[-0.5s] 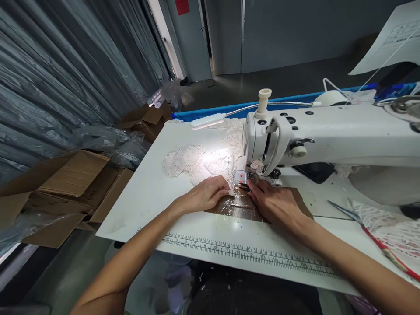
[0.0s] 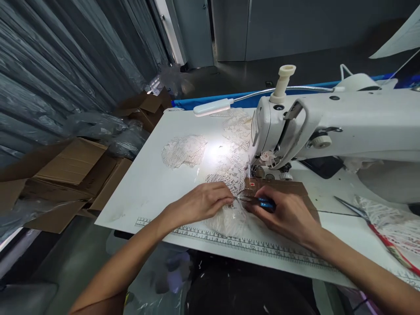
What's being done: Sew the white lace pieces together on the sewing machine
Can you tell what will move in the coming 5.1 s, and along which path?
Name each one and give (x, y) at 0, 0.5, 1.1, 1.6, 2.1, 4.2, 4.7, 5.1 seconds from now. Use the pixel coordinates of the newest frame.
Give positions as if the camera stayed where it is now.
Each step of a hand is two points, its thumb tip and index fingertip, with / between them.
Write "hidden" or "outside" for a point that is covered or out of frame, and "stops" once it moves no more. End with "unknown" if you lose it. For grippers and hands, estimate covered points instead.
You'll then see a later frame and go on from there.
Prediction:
white lace piece: (226, 199) (228, 199) (226, 204) (227, 204) (229, 183) (222, 189) (221, 187) (218, 186)
blue thread snips: (260, 202) (260, 209) (247, 198) hidden hidden (304, 195) stops
left hand: (233, 206)/(239, 205) (233, 197)/(236, 191) (233, 203)/(232, 187) (235, 207)/(234, 181) (220, 175)/(229, 170) (240, 170)/(242, 174) (235, 157)/(238, 160) (234, 153)/(234, 153)
right hand: (251, 206)/(255, 200) (257, 213)/(251, 208) (246, 195)/(256, 211) (244, 197)/(249, 211) (279, 192)/(277, 189) unknown

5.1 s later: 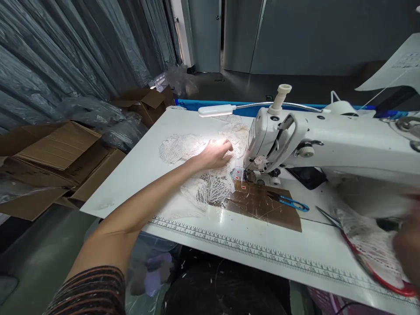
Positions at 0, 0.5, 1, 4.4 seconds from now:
left hand: (230, 156)/(230, 156) (233, 189)/(238, 182) (240, 179)/(242, 179) (229, 201)/(240, 205)

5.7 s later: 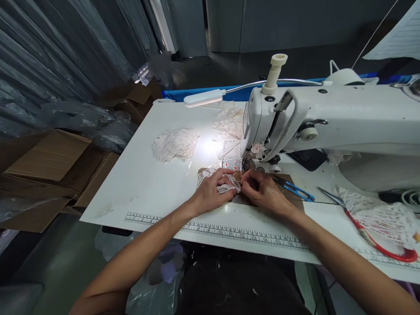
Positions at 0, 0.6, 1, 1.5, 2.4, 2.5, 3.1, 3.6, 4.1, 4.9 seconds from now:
white lace piece: (222, 181) (222, 193) (219, 198) (220, 195) (231, 191) (231, 191) (232, 198) (234, 207) (228, 203) (230, 205)
left hand: (237, 194)/(236, 175) (226, 205)/(224, 210) (226, 205)/(229, 194) (224, 198)/(223, 187) (233, 189)/(229, 171) (232, 189)/(230, 172) (228, 192)/(233, 197) (229, 198)/(231, 186) (230, 186)/(227, 181) (232, 191)/(232, 180)
right hand: (244, 186)/(244, 187) (245, 213)/(245, 216) (247, 203)/(248, 202) (230, 199)/(228, 201) (236, 191)/(243, 200) (239, 188)/(245, 198) (237, 192)/(239, 201) (255, 215)/(248, 223) (230, 195)/(228, 190) (231, 195)/(231, 199)

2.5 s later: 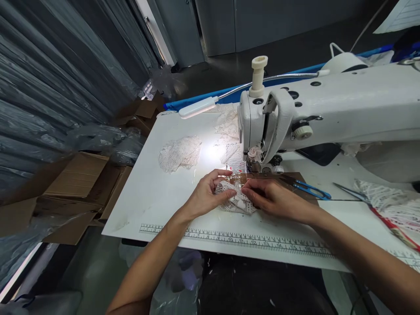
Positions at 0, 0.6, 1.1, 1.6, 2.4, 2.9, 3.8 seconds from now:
white lace piece: (236, 196) (237, 203) (239, 214) (234, 209) (236, 211) (237, 211) (242, 219)
left hand: (237, 194)/(233, 176) (234, 197)/(240, 202) (232, 205)/(234, 192) (233, 191)/(231, 187) (236, 197)/(235, 185) (228, 202)/(236, 205) (234, 213)/(238, 213)
right hand: (244, 193)/(251, 202) (241, 198)/(245, 206) (262, 221)/(255, 229) (235, 201)/(232, 195) (235, 201)/(237, 205) (245, 186)/(246, 192) (238, 204)/(241, 210)

